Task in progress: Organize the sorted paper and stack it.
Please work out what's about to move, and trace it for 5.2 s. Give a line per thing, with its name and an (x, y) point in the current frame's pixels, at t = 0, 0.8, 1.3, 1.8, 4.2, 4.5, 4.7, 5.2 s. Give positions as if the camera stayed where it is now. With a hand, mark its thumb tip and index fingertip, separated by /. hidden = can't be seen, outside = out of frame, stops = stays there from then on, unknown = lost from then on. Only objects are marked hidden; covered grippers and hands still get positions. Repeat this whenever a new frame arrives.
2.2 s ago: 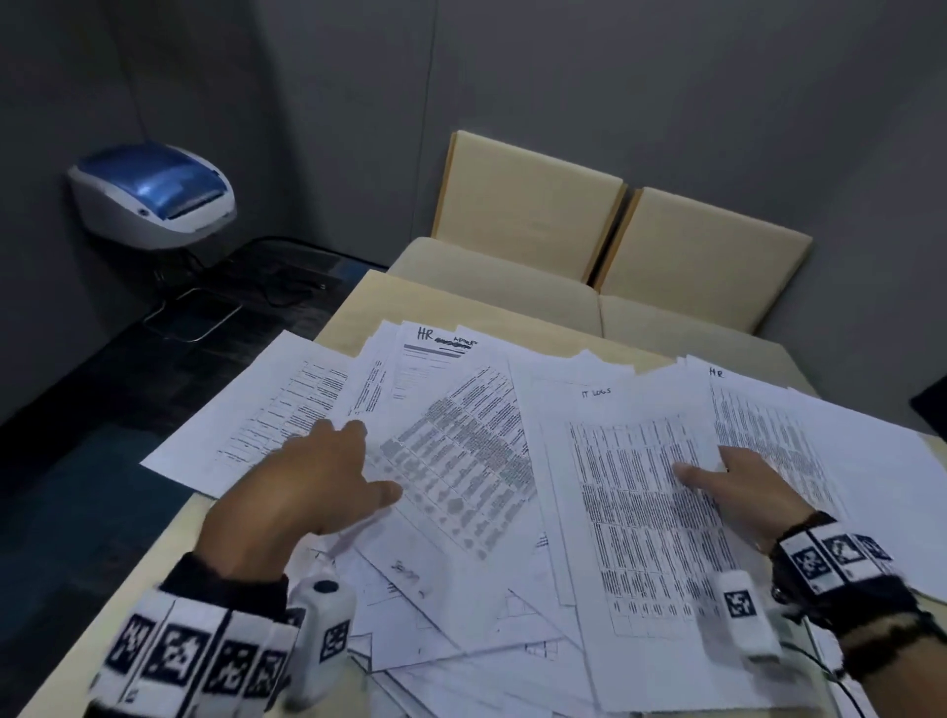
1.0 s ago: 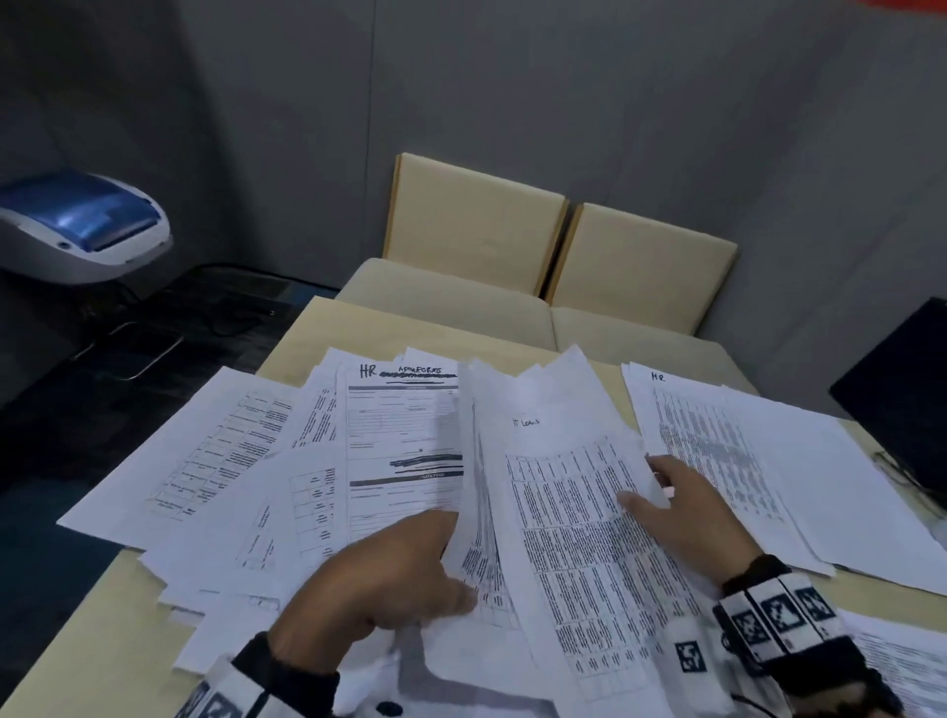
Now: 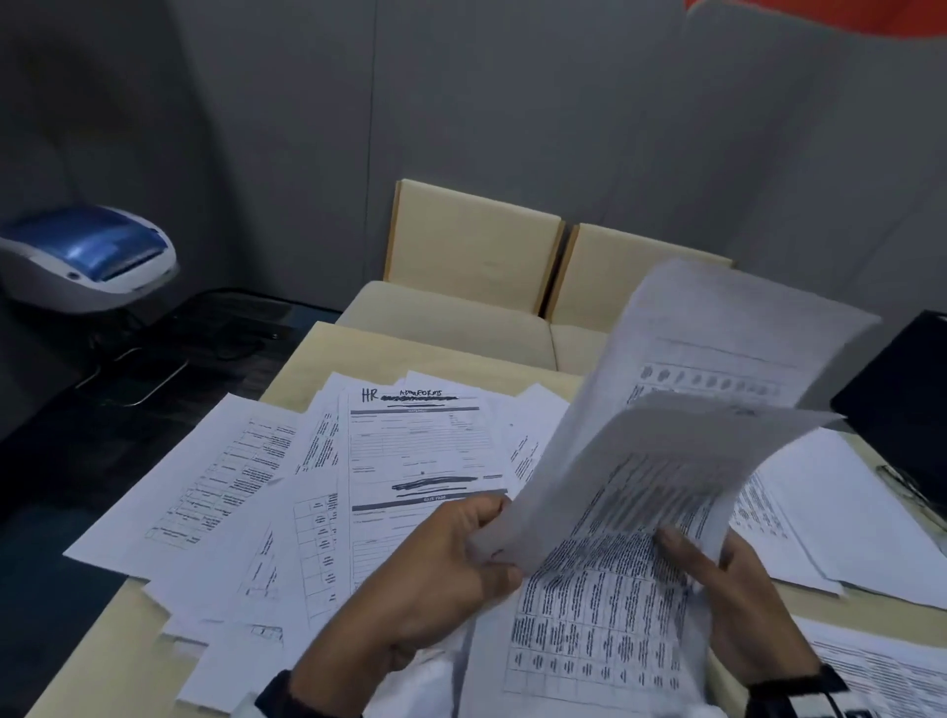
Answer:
bundle of printed table sheets: (636, 511) (594, 447) (485, 392) (571, 394) (718, 465) (694, 466) stops
HR form with crossed-out heading: (422, 466) (422, 466) (422, 466) (422, 466) (422, 466) (422, 466) (422, 466) (440, 501)
left hand: (519, 573)/(535, 537) (522, 463)/(495, 414) (450, 405)/(438, 380) (575, 458)/(515, 400) unknown
right hand: (660, 540)/(648, 511) (639, 462)/(637, 416) (596, 533)/(612, 508) (660, 529)/(644, 525) (760, 523)/(766, 509) (742, 536)/(748, 506) (706, 519)/(708, 484) (476, 517)/(516, 480)

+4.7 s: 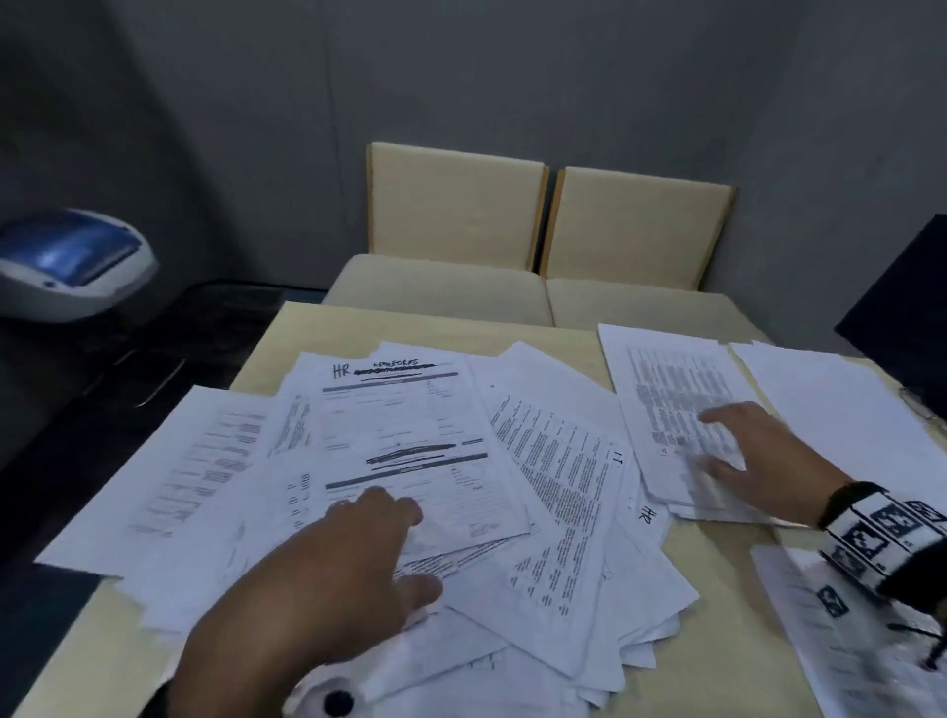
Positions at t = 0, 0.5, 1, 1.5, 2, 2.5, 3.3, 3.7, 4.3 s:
HR form with crossed-out heading: (411, 452) (419, 469) (496, 453) (592, 357) (651, 261) (495, 308) (352, 343) (340, 351) (340, 355)
bundle of printed table sheets: hidden (393, 578) (393, 578) (393, 578) (393, 578) (393, 578) (393, 578) (393, 578) (451, 625)
left hand: (446, 573)/(430, 502) (397, 585)/(387, 548) (311, 562)/(294, 505) (317, 571)/(296, 501) (439, 420)/(416, 366) (466, 485)/(438, 421) (272, 363)/(252, 353) (316, 392)/(275, 354) (373, 537)/(363, 522)
right hand: (697, 462)/(699, 425) (454, 484)/(495, 442) (559, 441)/(556, 468) (651, 375)/(646, 402) (664, 349)/(669, 347) (538, 372)/(529, 356) (535, 550)/(532, 539) (524, 606)/(585, 511) (638, 658)/(616, 568)

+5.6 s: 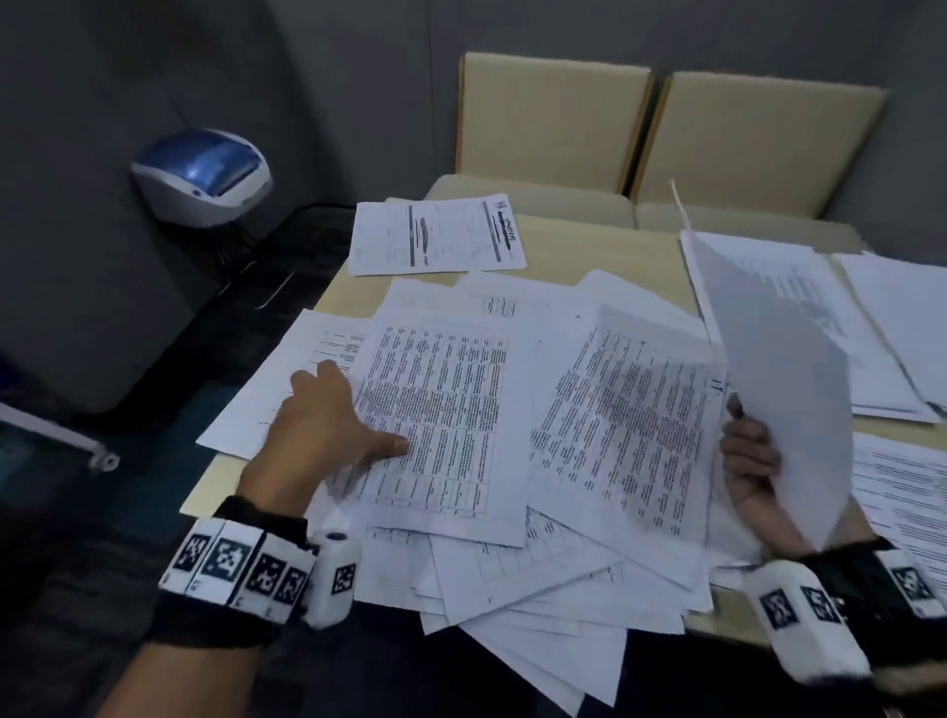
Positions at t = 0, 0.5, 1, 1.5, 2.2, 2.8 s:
bundle of printed table sheets: (784, 385) (685, 390) (607, 473) (641, 444) (598, 457) (567, 466)
left hand: (413, 447)/(333, 382) (388, 359)/(390, 363) (502, 394)/(505, 384) (553, 441)/(537, 396) (514, 512)/(451, 379) (456, 460)/(384, 345)
right hand: (746, 433)/(691, 415) (737, 408)/(710, 410) (629, 484)/(646, 474) (679, 466)/(686, 442) unknown

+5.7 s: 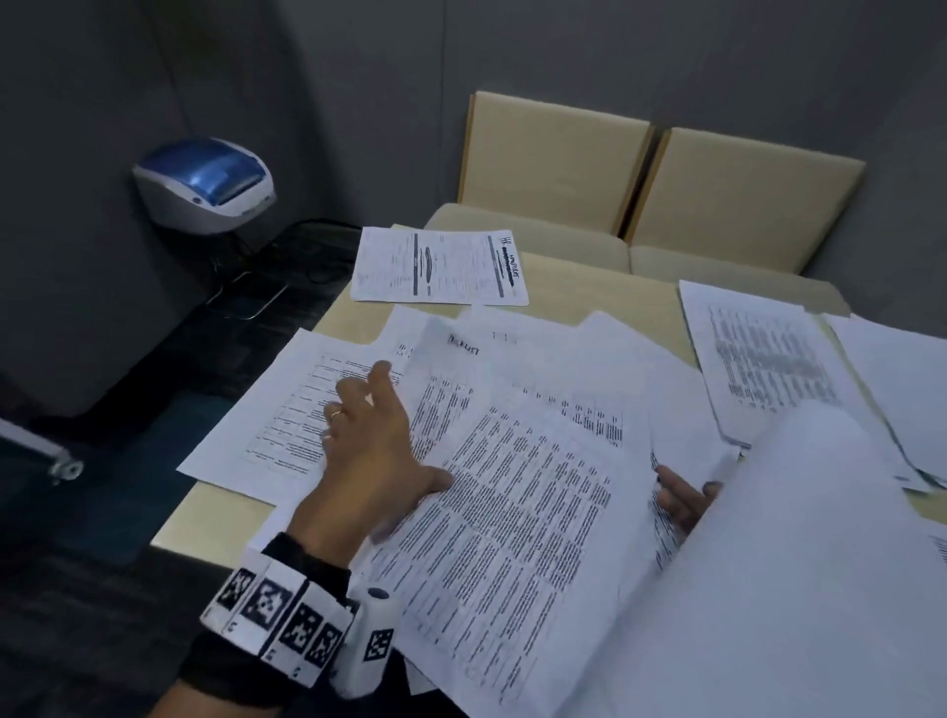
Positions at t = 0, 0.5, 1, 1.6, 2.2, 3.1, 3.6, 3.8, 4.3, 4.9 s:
bundle of printed table sheets: hidden hidden hidden (713, 419) (659, 477) (813, 522) stops
bundle of printed task list sheets: hidden hidden hidden hidden hidden (522, 507) (551, 524) (558, 519) (594, 519) (639, 520)

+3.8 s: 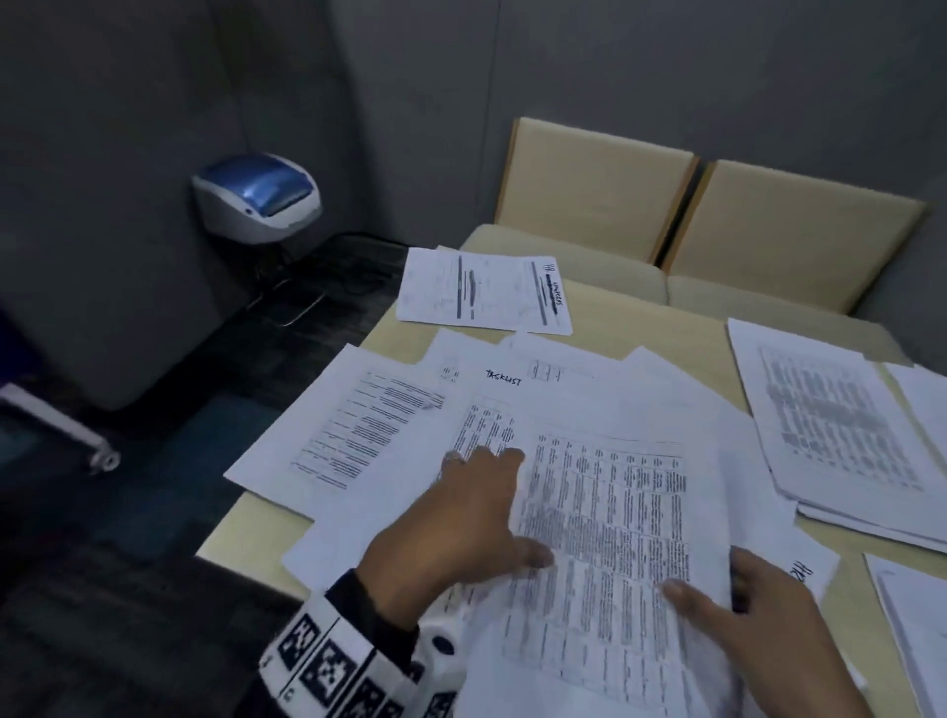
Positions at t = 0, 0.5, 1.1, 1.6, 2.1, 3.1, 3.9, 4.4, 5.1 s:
bundle of printed task list sheets: (599, 563) (638, 567) (688, 573) (685, 561) hidden hidden hidden hidden (709, 362)

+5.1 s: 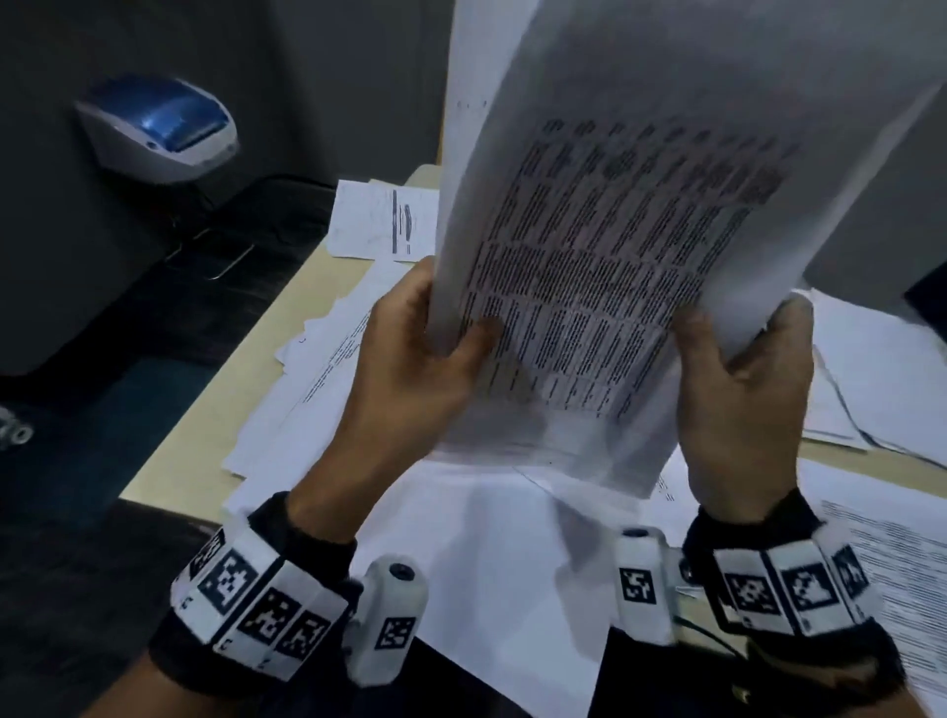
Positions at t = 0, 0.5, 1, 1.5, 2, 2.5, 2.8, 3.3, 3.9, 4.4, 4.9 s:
bundle of printed task list sheets: (621, 266) (623, 297) (550, 285) (763, 320) (739, 334) stops
blank white sheets: (496, 570) (496, 570) (496, 570) (496, 570) (496, 570) (504, 461) (515, 442) (517, 425) (482, 427) (498, 401) (597, 348)
left hand: (488, 320)/(487, 283) (520, 347)/(523, 359) (550, 324)/(534, 357) (441, 450)/(418, 385) (397, 483)/(343, 391) (378, 441)/(349, 387) (350, 403)/(336, 384) (328, 370)/(328, 373) (365, 361)/(376, 358) (392, 332)/(392, 324) (543, 381)/(525, 354)
right hand: (701, 299)/(731, 302) (651, 372)/(669, 342) (639, 416)/(634, 422) (800, 406)/(795, 388) (665, 404)/(713, 400) (581, 473)/(673, 402) (640, 443)/(677, 391) (638, 424)/(623, 404) (604, 422)/(609, 416) (598, 409)/(593, 372) (635, 415)/(639, 382)

